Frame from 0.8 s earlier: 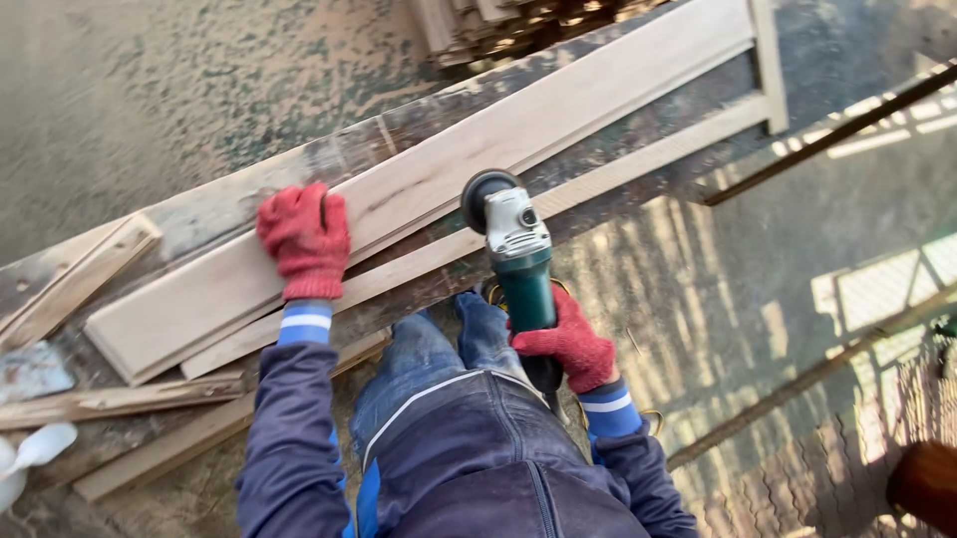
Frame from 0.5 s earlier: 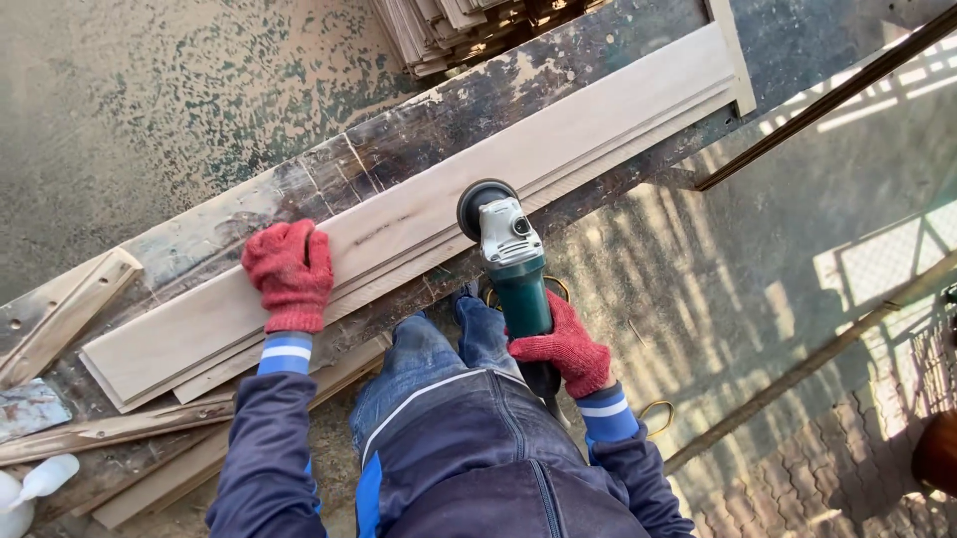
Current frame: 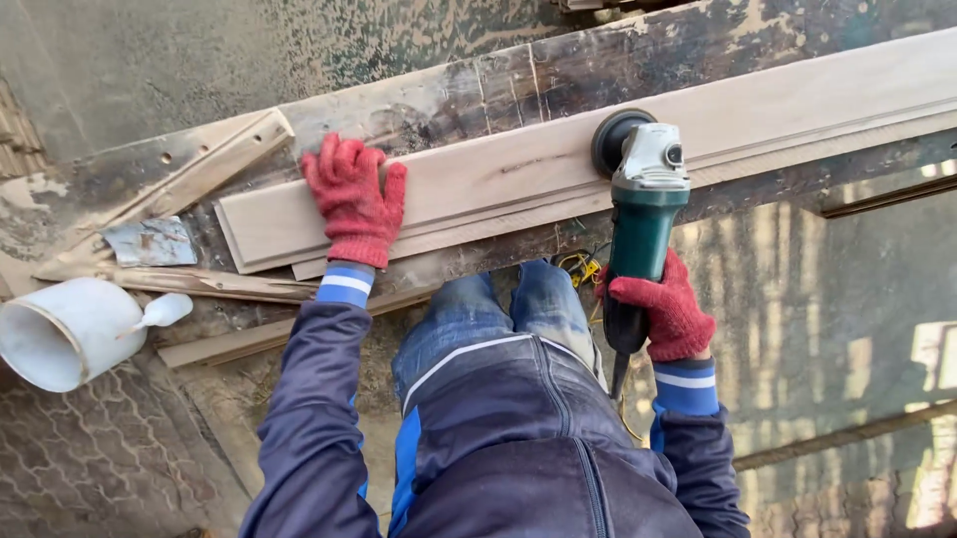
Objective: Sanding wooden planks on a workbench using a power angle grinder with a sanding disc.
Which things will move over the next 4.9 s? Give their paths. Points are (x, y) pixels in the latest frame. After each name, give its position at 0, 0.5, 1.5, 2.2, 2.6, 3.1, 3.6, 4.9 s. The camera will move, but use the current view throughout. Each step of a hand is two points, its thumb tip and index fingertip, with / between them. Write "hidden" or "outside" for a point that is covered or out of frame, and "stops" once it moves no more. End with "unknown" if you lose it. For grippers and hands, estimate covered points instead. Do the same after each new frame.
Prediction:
green and silver angle grinder: (643, 224) (609, 205) (583, 212) (632, 211) (506, 236) (643, 180) (685, 188) (859, 286)
left hand: (384, 163)/(372, 157) (382, 154)/(369, 149) (376, 149)/(363, 140) (378, 148)/(368, 141) (379, 147)/(374, 141) (376, 149)/(377, 136) (376, 148)/(373, 135) (858, 287)/(878, 265)
right hand: (574, 329)/(586, 277) (542, 308)/(558, 257) (538, 287)/(558, 241) (585, 286)/(599, 247) (494, 320)/(506, 256) (601, 252)/(618, 212) (637, 252)/(656, 216) (785, 352)/(806, 283)

